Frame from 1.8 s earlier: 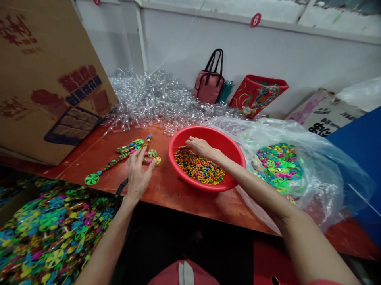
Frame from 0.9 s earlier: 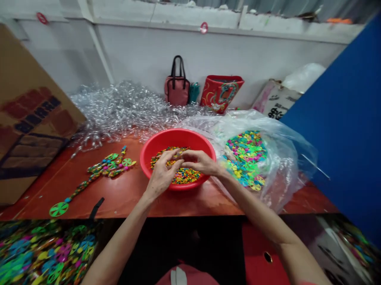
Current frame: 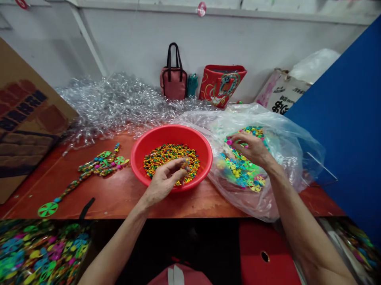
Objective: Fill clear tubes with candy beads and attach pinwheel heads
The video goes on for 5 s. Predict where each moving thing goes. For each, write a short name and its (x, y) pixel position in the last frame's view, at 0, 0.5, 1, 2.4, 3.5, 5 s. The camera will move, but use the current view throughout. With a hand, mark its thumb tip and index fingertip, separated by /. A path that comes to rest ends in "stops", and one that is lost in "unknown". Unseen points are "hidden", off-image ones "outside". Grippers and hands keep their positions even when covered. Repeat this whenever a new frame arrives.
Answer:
clear tube with candy beads: (184, 166) (184, 178) (179, 185) (178, 195) (140, 201) (89, 183)
green pinwheel head with pink cap: (231, 142) (191, 169) (183, 165) (195, 174) (154, 188) (106, 182)
left hand: (187, 170)/(189, 160) (188, 185)/(194, 173) (178, 192)/(187, 180) (179, 204)/(185, 197) (137, 204)/(143, 197) (176, 165)/(175, 155)
right hand: (230, 145)/(228, 146) (193, 167)/(189, 178) (182, 174)/(168, 157) (182, 186)/(175, 184) (136, 200)/(131, 198) (239, 138)/(239, 141)

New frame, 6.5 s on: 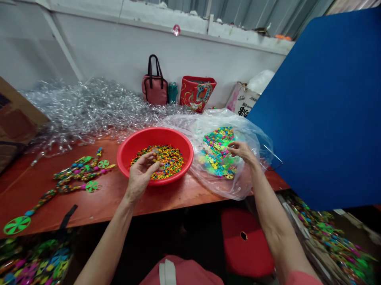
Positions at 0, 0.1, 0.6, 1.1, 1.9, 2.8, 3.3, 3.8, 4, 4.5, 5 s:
clear tube with candy beads: (151, 157) (153, 159) (180, 188) (176, 187) (174, 220) (151, 205) (148, 218) (149, 207) (107, 189) (61, 158) (61, 158)
pink pinwheel head with yellow cap: (230, 148) (232, 147) (189, 160) (179, 167) (183, 193) (168, 192) (161, 207) (161, 194) (118, 170) (70, 163) (70, 163)
left hand: (160, 163)/(156, 155) (163, 166)/(159, 159) (182, 189)/(184, 178) (176, 190)/(179, 179) (168, 226)/(179, 210) (154, 214)/(154, 201) (148, 223)/(159, 214) (146, 210)/(153, 200) (103, 189)/(104, 184) (129, 145)/(127, 139) (122, 140)/(123, 139)
right hand: (224, 148)/(227, 149) (227, 145)/(230, 145) (190, 165)/(191, 156) (176, 175)/(179, 169) (174, 208)/(169, 212) (152, 200)/(150, 198) (143, 217)/(137, 215) (141, 206)/(135, 203) (137, 185)/(128, 183) (138, 165)/(134, 167) (144, 164)/(141, 165)

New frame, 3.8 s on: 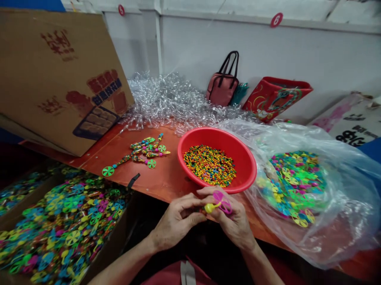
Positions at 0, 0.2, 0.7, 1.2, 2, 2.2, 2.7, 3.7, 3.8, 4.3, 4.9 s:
clear tube with candy beads: (201, 209) (163, 171) (138, 132) stops
pink pinwheel head with yellow cap: (220, 203) (177, 158) (143, 138) stops
clear plastic tube: hidden hidden hidden hidden (204, 149) (213, 149) (214, 144) (212, 155) (212, 154) (212, 150) (231, 148)
clear plastic tube: hidden hidden hidden hidden (206, 160) (215, 163) (222, 157) (217, 158) (217, 157) (218, 153) hidden
left hand: (209, 216)/(213, 207) (170, 173)/(169, 168) (184, 137)/(184, 131) (180, 130)/(181, 129) (209, 147)/(212, 143) (220, 145)/(221, 142) (222, 137)/(219, 134) (215, 159)/(216, 158) (217, 157)/(217, 157) (206, 155)/(218, 142) (193, 146)/(188, 140)
right hand: (209, 211)/(199, 202) (201, 184)/(193, 178) (200, 163)/(194, 162) (205, 163)/(200, 162) (212, 153)/(209, 146) (216, 154)/(215, 144) (222, 153)/(222, 145) (217, 160)/(213, 157) (218, 158)/(213, 156) (210, 153)/(208, 153) (230, 143)/(227, 143)

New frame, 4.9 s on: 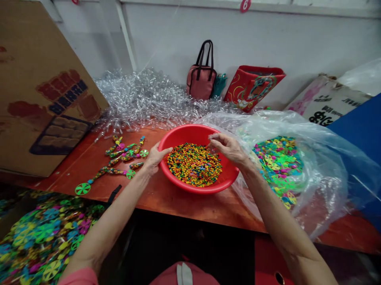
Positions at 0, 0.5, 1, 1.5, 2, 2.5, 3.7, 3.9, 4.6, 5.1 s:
clear plastic tube: (212, 145) (208, 149) (191, 166) (202, 153) (207, 154) (191, 157) (189, 163) (193, 159) (191, 158) (202, 165)
left hand: (174, 148)/(169, 141) (173, 155)/(167, 144) (179, 142)/(175, 138) (178, 143)/(173, 139) (179, 142)/(175, 138) (182, 140)/(177, 138) (180, 141)/(176, 138) (178, 142)/(174, 139) (175, 143)/(171, 141) (177, 143)/(174, 140)
right hand: (210, 141)/(208, 140) (206, 151)/(206, 152) (191, 171)/(189, 176) (204, 155)/(200, 157) (206, 158)/(205, 161) (192, 162)/(184, 163) (190, 169)/(187, 172) (191, 161)/(189, 161) (187, 162)/(186, 159) (203, 167)/(204, 171)

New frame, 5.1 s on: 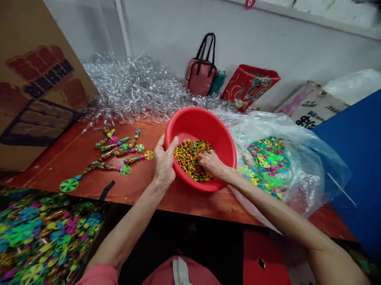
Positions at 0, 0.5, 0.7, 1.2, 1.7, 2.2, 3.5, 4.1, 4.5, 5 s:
clear plastic tube: (200, 162) (193, 154) (192, 151) (180, 147) (169, 140) (168, 139) (163, 140) (186, 136) (196, 141) (193, 145)
clear plastic tube: hidden hidden hidden (201, 149) (182, 163) (179, 158) (183, 162) (202, 142) (204, 151) (202, 153)
left hand: (180, 137)/(175, 135) (176, 142)/(164, 132) (194, 158)/(189, 139) (188, 154)/(185, 141) (178, 146)/(174, 137) (177, 144)/(172, 136) (173, 143)/(168, 137) (198, 133)/(194, 133) (204, 140)/(201, 140) (203, 141)/(202, 142)
right hand: (200, 164)/(201, 167) (194, 155)/(191, 154) (193, 154)/(190, 152) (203, 153)/(202, 153) (185, 165)/(183, 168) (181, 161)/(179, 165) (186, 168)/(185, 169) (197, 150)/(196, 145) (210, 132)/(207, 129) (197, 131)/(191, 132)

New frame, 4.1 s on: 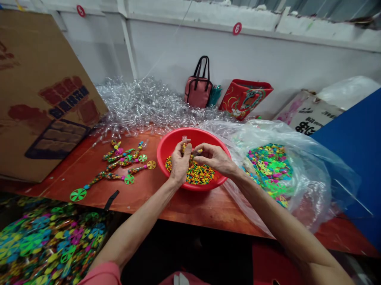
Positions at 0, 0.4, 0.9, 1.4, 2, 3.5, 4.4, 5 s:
clear plastic tube: (184, 146) (192, 151) (191, 155) (192, 152) (194, 152) (210, 167) (212, 170) (235, 206)
clear plastic tube: (198, 152) (201, 160) (199, 162) (199, 161) (201, 160) (220, 169) (220, 172) (246, 210)
yellow pinwheel head with blue cap: hidden hidden hidden hidden hidden hidden (273, 168) (277, 183)
left hand: (194, 143)/(191, 143) (199, 150)/(198, 150) (198, 151)/(200, 152) (197, 151)/(200, 151) (198, 152)/(200, 152) (224, 173)/(220, 167) (226, 173)/(217, 163) (256, 215)/(247, 202)
right hand: (193, 159)/(193, 154) (205, 142)/(203, 140) (193, 142)/(188, 143) (202, 168)/(201, 169) (200, 141)/(193, 141) (220, 161)/(217, 159) (272, 166)/(270, 170) (295, 183)/(282, 181)

